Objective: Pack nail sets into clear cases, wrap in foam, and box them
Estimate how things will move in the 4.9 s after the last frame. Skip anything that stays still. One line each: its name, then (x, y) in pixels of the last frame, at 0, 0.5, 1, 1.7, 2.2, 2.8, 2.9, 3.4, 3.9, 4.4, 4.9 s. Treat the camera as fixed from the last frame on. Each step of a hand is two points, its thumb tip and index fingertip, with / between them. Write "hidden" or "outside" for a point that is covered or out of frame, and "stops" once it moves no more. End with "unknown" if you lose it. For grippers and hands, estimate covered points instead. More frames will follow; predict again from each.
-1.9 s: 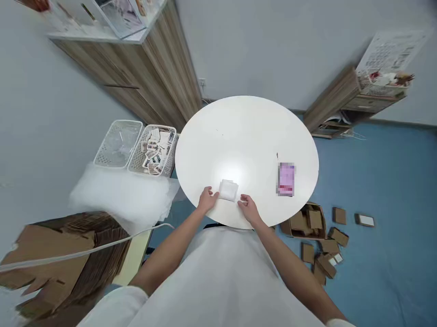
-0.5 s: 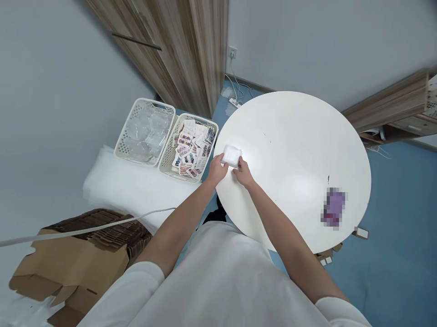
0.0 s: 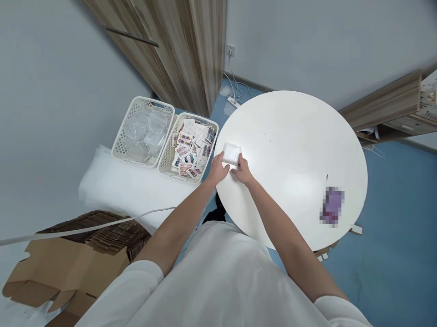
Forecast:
brown cardboard mailer box: (68, 272) (68, 272) (68, 272) (68, 272) (68, 272) (90, 276) (92, 274) (88, 277) (70, 288) (94, 265) (130, 256)
left hand: (228, 165)/(224, 151) (229, 168)/(223, 153) (228, 171)/(224, 158) (206, 247)/(202, 236) (137, 306)/(124, 302) (107, 303)/(110, 290) (111, 300)/(112, 289) (114, 302)/(104, 290) outside/(77, 315) (89, 309)/(70, 306) (103, 296)/(104, 283)
right hand: (232, 170)/(241, 152) (234, 171)/(244, 156) (246, 177)/(250, 165) (235, 217)/(227, 214) (168, 254)/(158, 249) (117, 263)/(104, 252) (119, 257)/(108, 247) (100, 257)/(105, 250) (84, 274)/(85, 260) (115, 270)/(116, 250) (161, 272)/(157, 255)

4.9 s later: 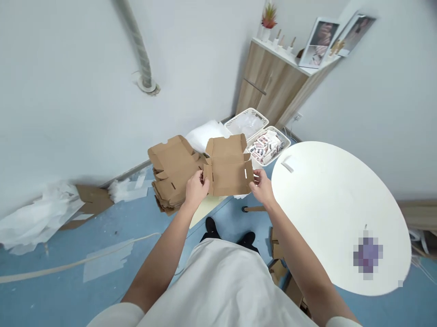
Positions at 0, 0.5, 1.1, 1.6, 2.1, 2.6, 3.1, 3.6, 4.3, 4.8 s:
brown cardboard mailer box: (228, 170) (315, 212) (315, 221) (316, 217) (317, 214) (312, 215) (314, 216) (314, 217) (313, 214) (309, 213)
left hand: (206, 179)/(207, 175) (297, 205)/(297, 199) (300, 209)/(298, 203) (298, 202)/(291, 193) (297, 211)/(289, 214) (298, 215)/(293, 216) (303, 219)/(298, 219) (302, 219)/(298, 219) (303, 217)/(295, 219) (288, 210)/(286, 199)
right hand: (252, 182)/(252, 173) (338, 233)/(338, 226) (339, 246)/(338, 240) (338, 243)/(342, 239) (342, 231)/(340, 225) (335, 229)/(332, 216) (327, 235)/(333, 221) (321, 229)/(334, 222) (310, 236)/(322, 216) (312, 236)/(322, 217)

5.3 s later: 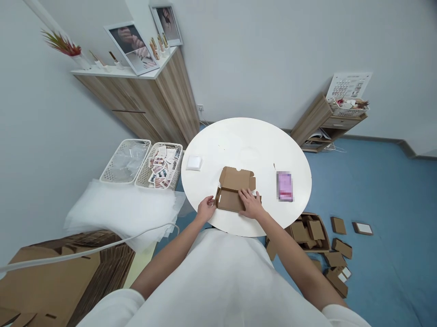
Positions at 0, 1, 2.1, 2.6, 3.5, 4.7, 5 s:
left hand: (216, 205)/(213, 197) (216, 203)/(217, 202) (230, 215)/(230, 188) (232, 213)/(231, 188) (226, 201)/(223, 187) (224, 203)/(223, 200) (224, 203)/(223, 199)

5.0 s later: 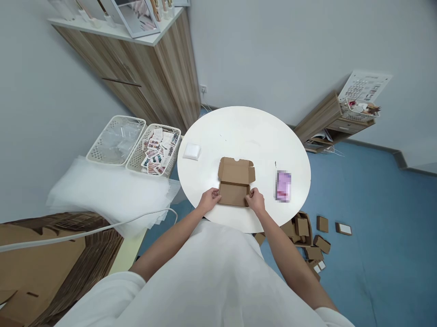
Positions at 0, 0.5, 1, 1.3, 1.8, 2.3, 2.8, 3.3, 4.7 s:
white foam-wrapped nail case: (192, 151) (192, 151) (192, 151) (192, 151) (192, 151) (191, 150) (191, 153) (199, 160) (246, 193)
brown cardboard mailer box: (234, 188) (236, 188) (243, 189) (243, 188) (244, 183) stops
left hand: (220, 197)/(219, 193) (222, 198)/(221, 191) (228, 197)/(225, 192) (225, 198)/(221, 193) (190, 167)/(186, 165) (186, 153)/(185, 152) (189, 156)/(190, 155) (197, 166)/(200, 163) (236, 201)/(236, 194)
right hand: (250, 198)/(251, 195) (251, 198)/(250, 196) (259, 201)/(255, 200) (260, 204)/(261, 198) (226, 183)/(227, 174) (197, 154)/(204, 154) (198, 156)/(199, 155) (209, 166)/(208, 164) (249, 199)/(245, 194)

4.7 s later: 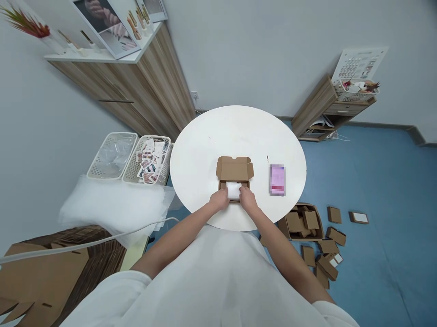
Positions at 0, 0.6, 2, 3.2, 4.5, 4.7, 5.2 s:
white foam-wrapped nail case: (234, 191) (225, 193) (225, 193) hidden hidden hidden hidden
left hand: (229, 200)/(229, 193) (219, 193)/(220, 187) (202, 168)/(218, 173) (214, 186)/(213, 180) (211, 188)/(218, 191) (211, 186)/(219, 190) (209, 182)/(215, 176)
right hand: (242, 196)/(238, 192) (245, 198)/(242, 190) (251, 194)/(246, 177) (249, 196)/(247, 186) (253, 195)/(248, 189) (253, 194)/(247, 187) (249, 184)/(245, 182)

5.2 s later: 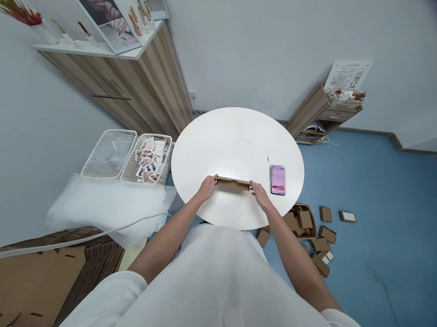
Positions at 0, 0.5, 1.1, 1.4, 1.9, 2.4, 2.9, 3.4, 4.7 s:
brown cardboard mailer box: (233, 184) (233, 182) (234, 182) (233, 183) (233, 183) (233, 184) (235, 184) (237, 194) (239, 206)
left hand: (213, 181)/(218, 176) (218, 179)/(220, 177) (218, 181)/(220, 175) (218, 181)/(220, 176) (216, 177)/(219, 176) (219, 184)/(220, 178) (223, 189)/(222, 185) (224, 201)/(224, 188) (226, 207)/(224, 195)
right hand: (253, 183)/(248, 182) (252, 182)/(249, 178) (252, 180)/(247, 180) (251, 180)/(247, 179) (251, 180)/(248, 178) (248, 185)/(248, 181) (251, 190)/(251, 188) (249, 203)/(251, 193) (248, 217)/(255, 209)

